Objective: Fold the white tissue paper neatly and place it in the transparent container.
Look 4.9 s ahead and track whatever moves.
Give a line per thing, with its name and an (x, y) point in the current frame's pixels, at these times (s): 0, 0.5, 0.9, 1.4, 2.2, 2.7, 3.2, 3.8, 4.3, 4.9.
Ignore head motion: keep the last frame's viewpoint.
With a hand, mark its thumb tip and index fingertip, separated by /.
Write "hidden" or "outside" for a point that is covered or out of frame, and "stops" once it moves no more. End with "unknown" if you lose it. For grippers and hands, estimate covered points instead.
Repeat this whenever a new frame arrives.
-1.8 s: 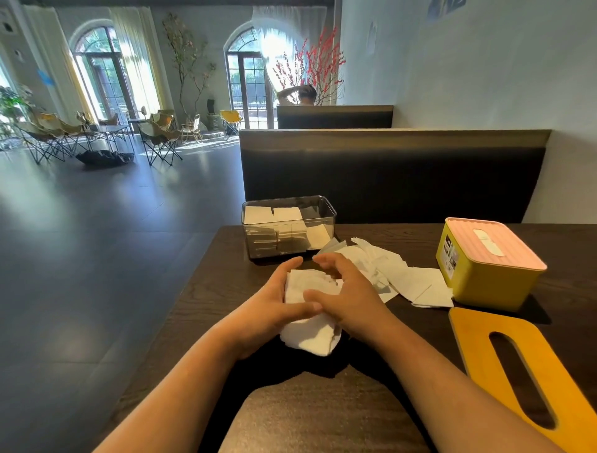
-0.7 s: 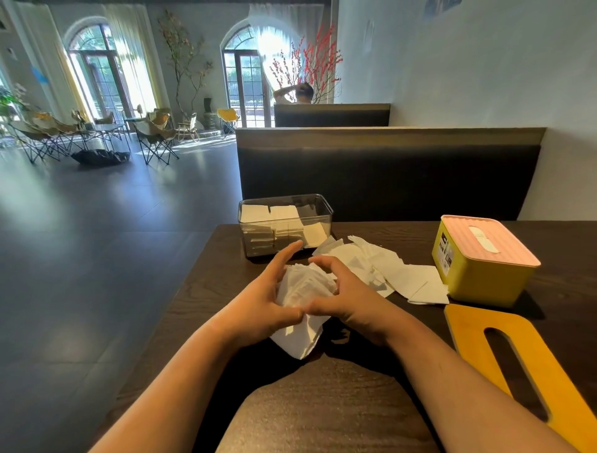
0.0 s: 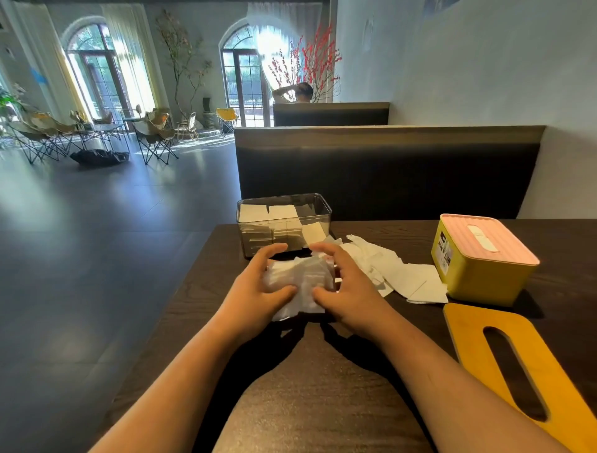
stack of folded white tissues: (298, 287) (300, 286) (297, 287) (300, 282) (297, 284) (300, 292) (299, 299) (301, 287) (304, 286) (299, 290)
left hand: (296, 290)/(289, 244) (293, 291)/(297, 254) (286, 282)/(281, 247) (293, 288)/(282, 243) (306, 300)/(284, 240) (295, 306)/(295, 268) (294, 286)/(286, 257) (294, 293)/(288, 255) (296, 293)/(294, 260) (286, 285)/(278, 244)
right hand: (310, 291)/(308, 246) (310, 286)/(303, 261) (312, 292)/(302, 260) (317, 292)/(307, 256) (309, 297)/(301, 262) (309, 296)/(303, 275) (302, 295)/(299, 281) (315, 289)/(317, 258) (314, 277)/(309, 254) (312, 293)/(302, 254)

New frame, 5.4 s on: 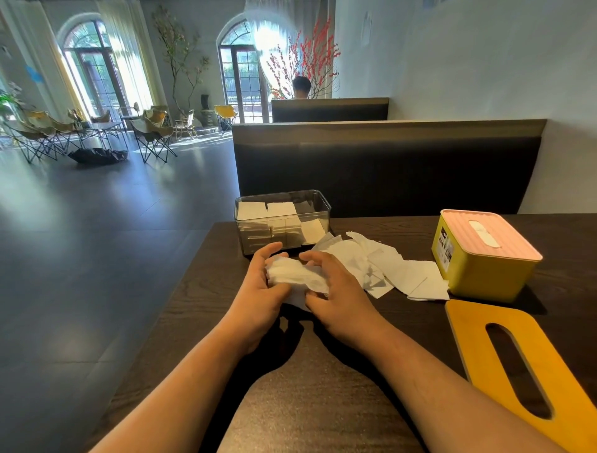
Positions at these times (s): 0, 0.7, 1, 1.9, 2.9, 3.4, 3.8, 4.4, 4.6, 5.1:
stack of folded white tissues: (298, 280) (300, 285) (301, 285) (299, 288) (305, 278) (318, 204) (309, 207) (288, 240) (285, 225) (292, 245)
transparent plastic container: (283, 222) (283, 222) (283, 222) (283, 222) (283, 222) (285, 218) (275, 235) (256, 280) stops
left hand: (291, 289)/(286, 244) (291, 279)/(288, 247) (283, 270)/(294, 258) (289, 290)/(290, 269) (291, 251)/(297, 239) (290, 232)/(284, 210) (266, 237)/(276, 230) (258, 246)/(254, 255) (265, 206)/(265, 219) (287, 248)/(283, 244)
right hand: (305, 294)/(299, 253) (308, 295)/(316, 243) (318, 288)/(309, 252) (308, 294)/(305, 260) (299, 265)/(296, 247) (318, 193)/(322, 189) (308, 196)/(315, 192) (281, 228)/(294, 226) (283, 213)/(299, 224) (290, 224)/(300, 234)

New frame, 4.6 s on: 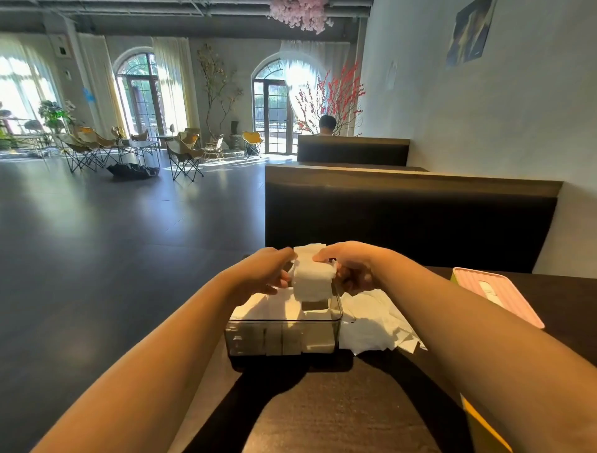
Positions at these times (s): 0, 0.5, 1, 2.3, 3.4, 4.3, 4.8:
stack of folded white tissues: (312, 273) (317, 290) (319, 309) (320, 321) stops
pile of loose white tissues: (375, 325) (375, 325) (375, 325) (375, 325) (375, 325) (400, 314) (425, 362)
left hand: (298, 257)/(297, 267) (313, 294)/(309, 290) (316, 301)/(306, 307) (318, 312)/(304, 336) (407, 343)/(399, 312) (406, 327)/(388, 290) (432, 380)/(404, 335)
right hand: (312, 263)/(324, 272) (316, 272)/(324, 281) (321, 297)/(327, 303) (338, 312)/(330, 313) (425, 310)/(412, 307) (400, 310)/(408, 296) (419, 308)/(413, 309)

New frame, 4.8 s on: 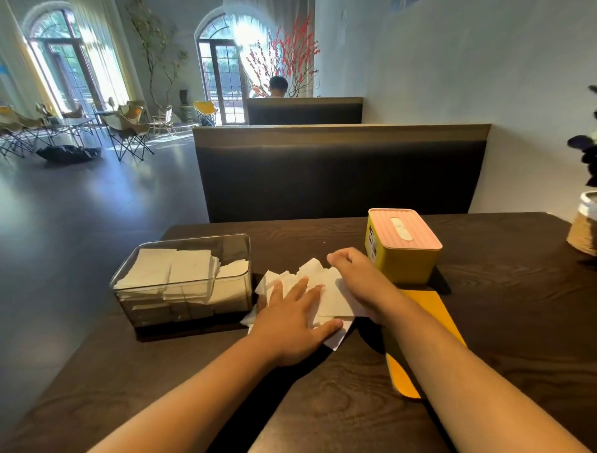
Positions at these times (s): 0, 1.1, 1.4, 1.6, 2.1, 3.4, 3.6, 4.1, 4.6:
pile of loose white tissues: (308, 299) (319, 323) stops
white tissue sheet: hidden (371, 300) (370, 275) (354, 258) (281, 293) (294, 307) (296, 303) (291, 316) (297, 321)
white tissue sheet: hidden hidden hidden hidden hidden (344, 304) (330, 311) (322, 316) (318, 322)
left hand: (339, 319)/(320, 282) (320, 309)/(313, 284) (318, 302)/(311, 278) (320, 290)/(308, 265) (282, 266)/(292, 265) (297, 299)/(308, 278) (293, 290)/(308, 279) (302, 304)/(318, 291) (306, 297)/(328, 298)
right hand: (329, 252)/(327, 255) (359, 285)/(350, 248) (372, 254)/(374, 222) (366, 234)/(379, 206) (314, 268)/(311, 254) (338, 266)/(335, 277) (326, 274)/(324, 288) (314, 287)/(315, 293) (310, 294)/(313, 298)

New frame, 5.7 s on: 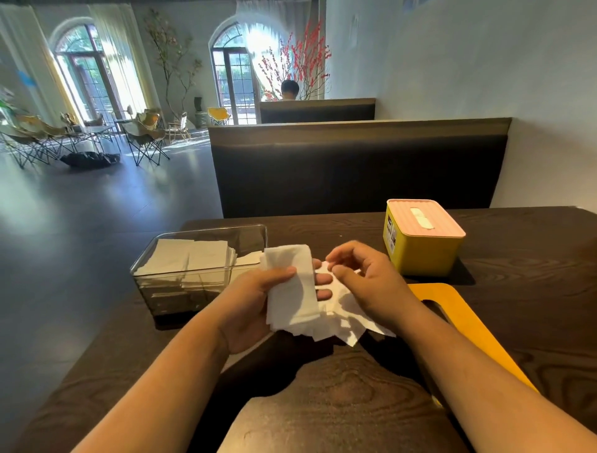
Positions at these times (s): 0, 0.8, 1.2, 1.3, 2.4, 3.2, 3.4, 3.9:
white tissue sheet: (289, 288) (214, 321) (214, 322) (214, 322) (206, 321) (207, 322) (207, 321) (213, 325)
white tissue sheet: (292, 286) (215, 321) (215, 322) (215, 322) (208, 321) (208, 322) (208, 321) (214, 325)
white tissue sheet: hidden hidden hidden hidden (294, 305) (299, 348) (299, 360) (252, 339)
left hand: (298, 271)/(311, 266) (214, 305)/(235, 299) (215, 306)/(235, 301) (213, 306)/(233, 302) (204, 302)/(224, 297) (206, 305)/(227, 300) (205, 305)/(226, 298) (214, 308)/(231, 304)
right hand: (334, 266)/(327, 259) (282, 319)/(303, 299) (278, 316)/(286, 293) (272, 325)/(273, 302) (274, 268)/(279, 289) (275, 329)/(259, 319) (280, 345)/(276, 331) (244, 313)/(241, 309)

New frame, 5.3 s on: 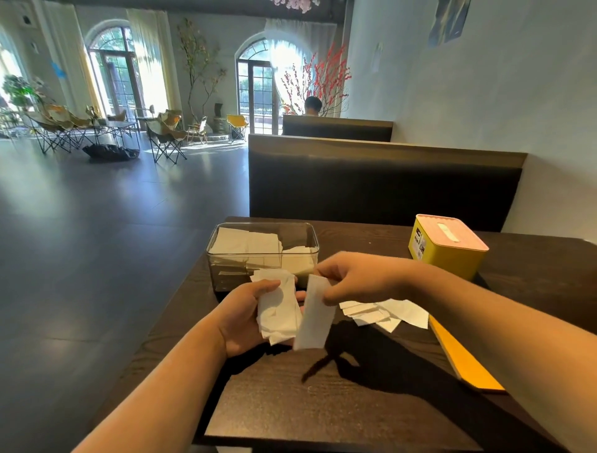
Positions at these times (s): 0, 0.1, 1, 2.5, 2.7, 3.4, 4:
white tissue sheet: (277, 305) (274, 308) (343, 304) (337, 305) stops
white tissue sheet: (315, 313) (301, 312) (366, 303) (354, 298) stops
white tissue sheet: hidden hidden (393, 292) (393, 292) (389, 288) (389, 282) (382, 257)
left hand: (281, 285)/(294, 286) (283, 282)/(296, 286) (350, 281)/(351, 285) (337, 262)/(347, 283) stops
right hand: (318, 298)/(313, 295) (303, 295)/(303, 294) (403, 301)/(390, 278) (392, 292)/(379, 274) (385, 298)/(370, 265) (383, 275)/(384, 265) (370, 236)/(363, 226)

